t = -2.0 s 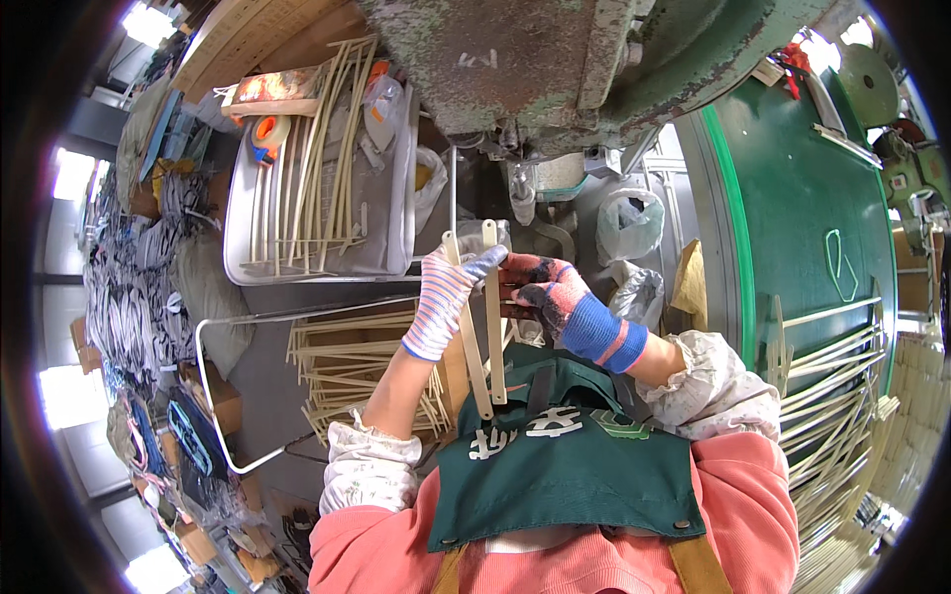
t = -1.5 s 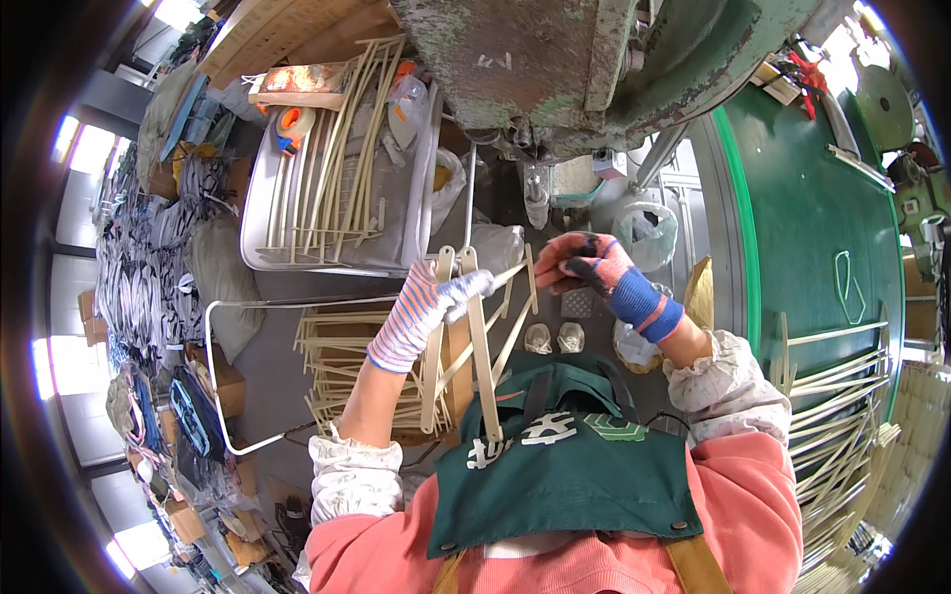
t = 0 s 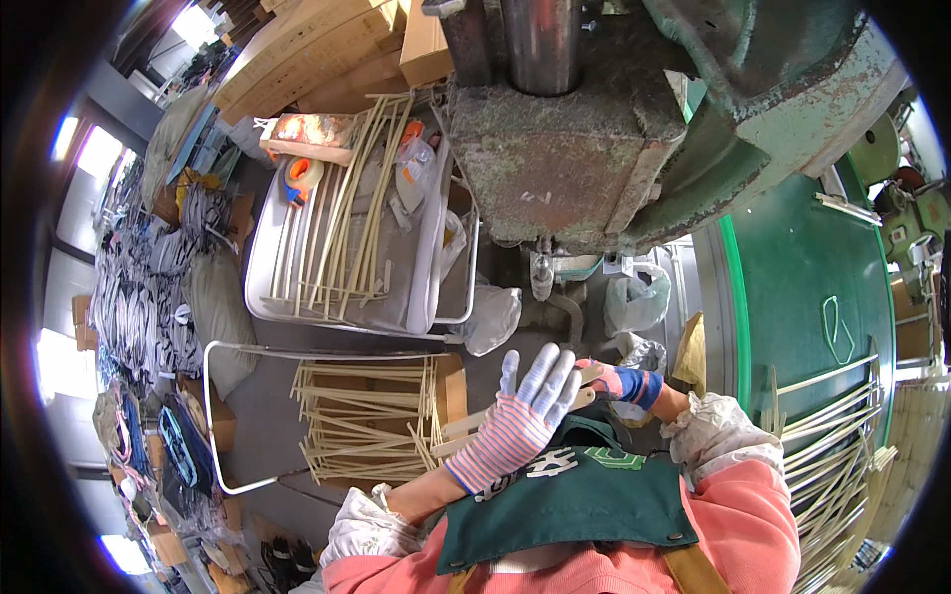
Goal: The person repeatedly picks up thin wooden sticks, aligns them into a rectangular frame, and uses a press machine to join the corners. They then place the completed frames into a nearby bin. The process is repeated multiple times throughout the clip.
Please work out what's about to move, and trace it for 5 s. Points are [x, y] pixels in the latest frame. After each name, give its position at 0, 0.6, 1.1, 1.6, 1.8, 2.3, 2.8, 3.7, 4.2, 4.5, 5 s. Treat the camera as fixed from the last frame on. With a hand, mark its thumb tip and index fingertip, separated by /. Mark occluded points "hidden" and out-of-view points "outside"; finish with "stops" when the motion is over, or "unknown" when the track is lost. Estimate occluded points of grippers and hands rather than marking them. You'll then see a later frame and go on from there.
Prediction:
cream stick frame with flat end bars: [498, 423] [439, 424] [513, 359] [532, 350] [532, 347] [542, 344] [517, 354] [475, 377] [449, 381] [413, 404] [382, 433]
cream stick frame with flat end bars: [520, 423] [566, 370] [575, 365] [572, 347] [574, 342] [591, 329] [586, 321] [586, 321] [579, 315] [570, 314] [584, 306]
left hand: [554, 417]/[571, 377] [431, 421]/[434, 409] [531, 296]/[532, 287] [542, 279]/[543, 284] [544, 277]/[545, 279] [548, 275]/[550, 279] [528, 290]/[526, 289] [467, 355]/[456, 350] [422, 371]/[414, 366] [357, 395]/[354, 389] [388, 411]/[404, 404]
right hand: [571, 393]/[556, 368] [599, 350]/[592, 343] [564, 344]/[555, 337] [556, 323]/[542, 319] [564, 319]/[546, 314] [559, 290]/[551, 299] [578, 254]/[576, 250] [593, 235]/[587, 234] [558, 249]/[547, 230] [558, 253]/[566, 249] [477, 387]/[448, 362]

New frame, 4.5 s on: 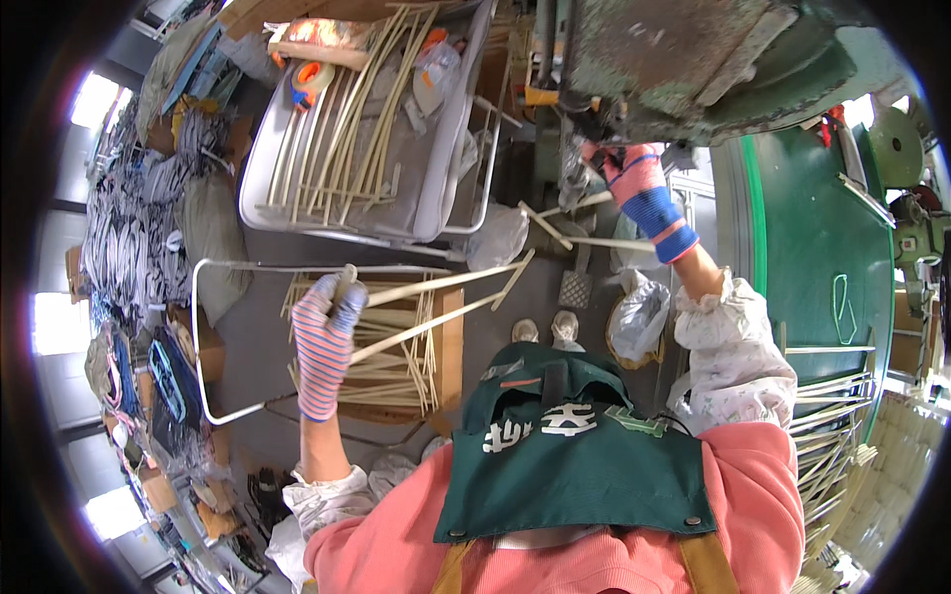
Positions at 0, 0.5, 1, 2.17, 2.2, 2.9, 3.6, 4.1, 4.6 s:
cream stick frame with flat end bars: [423, 304] [387, 334] [471, 337] [541, 256] [543, 252] [525, 231] [530, 204] [538, 194] [520, 188]
cream stick frame with flat end bars: [602, 223] [613, 220] [613, 220] [612, 223] [613, 220] [623, 238] [617, 218] [620, 218] [591, 216]
left hand: [360, 290]/[356, 285] [398, 305]/[416, 300] [426, 310]/[370, 284] [566, 197]/[563, 230] [569, 195]/[566, 226] [572, 177]/[563, 208] [521, 201]/[516, 219] [520, 196]/[511, 219] [523, 206]/[501, 202]
right hand: [593, 159]/[601, 158] [492, 294]/[464, 263] [493, 367]/[484, 332] [624, 231]/[613, 195] [623, 231]/[610, 195] [623, 207]/[595, 171] [637, 216]/[638, 230] [637, 219]/[633, 227] [620, 236]/[613, 245]

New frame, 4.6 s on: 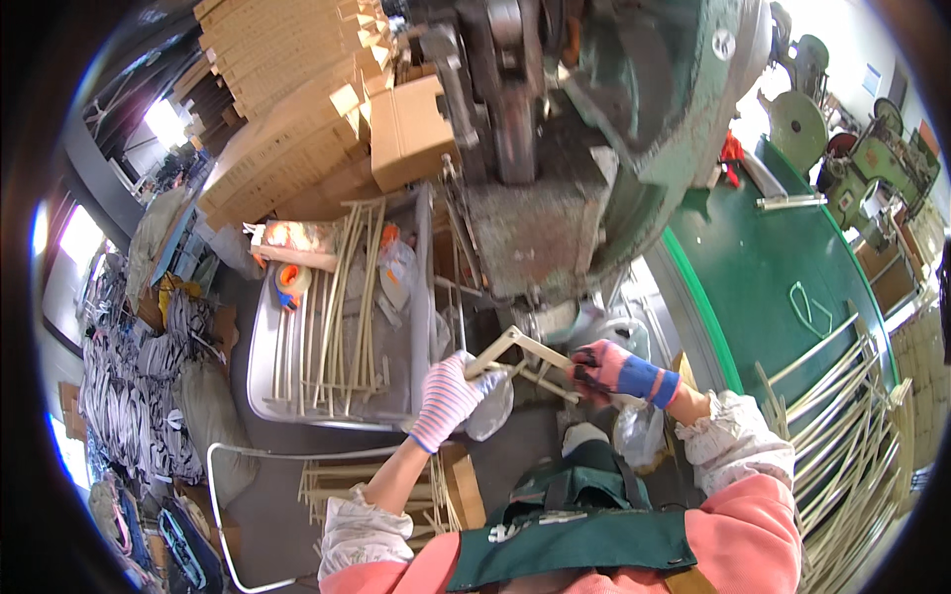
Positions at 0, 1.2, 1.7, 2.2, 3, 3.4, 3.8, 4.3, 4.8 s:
cream stick frame with flat end bars: [487, 361] [567, 515] [546, 393] [532, 397] [535, 400] [537, 400] [537, 398] [535, 395] [519, 398]
cream stick frame with flat end bars: [550, 364] [553, 453] [589, 370] [575, 384] [568, 382] [570, 383] [571, 384] [573, 387] [582, 374]
left hand: [494, 374]/[477, 376] [588, 493]/[587, 481] [541, 331]/[541, 351] [540, 342]/[539, 347] [529, 351]/[534, 343] [533, 349]/[535, 335] [533, 349]/[530, 330] [531, 344]/[531, 327] [527, 341]/[529, 325]
right hand: [574, 371]/[572, 380] [575, 440]/[559, 439] [569, 342]/[560, 337] [571, 324]/[571, 318] [579, 336]/[576, 333] [567, 324]/[566, 320] [566, 317]/[563, 313] [547, 338]/[541, 330] [536, 320]/[532, 347]

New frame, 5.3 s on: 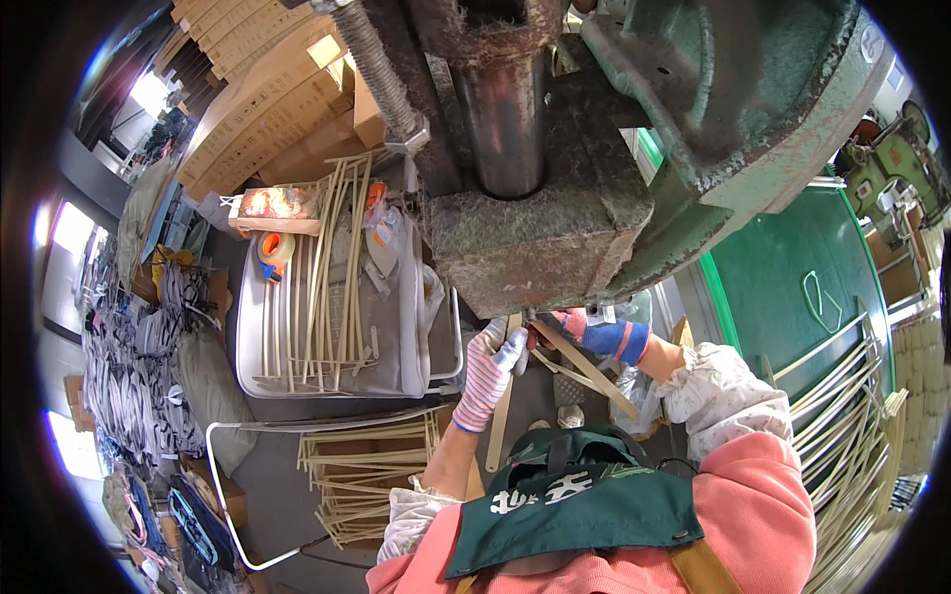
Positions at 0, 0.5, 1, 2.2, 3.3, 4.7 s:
cream stick frame with flat end bars: [502, 394] [485, 392] [503, 373] [445, 463] [366, 526] [362, 463]
cream stick frame with flat end bars: [582, 371] [572, 381] [556, 357] [564, 416] [404, 543] [363, 476]
left hand: [522, 329]/[529, 337] [524, 333]/[533, 328] [506, 402]/[508, 405] [442, 445]/[412, 426] [411, 490]/[408, 495] [400, 452]/[382, 450]
right hand: [539, 319]/[530, 338] [535, 320]/[529, 319] [575, 381]/[569, 378] [618, 403]/[618, 391] [514, 516]/[520, 500] [474, 442]/[473, 445]

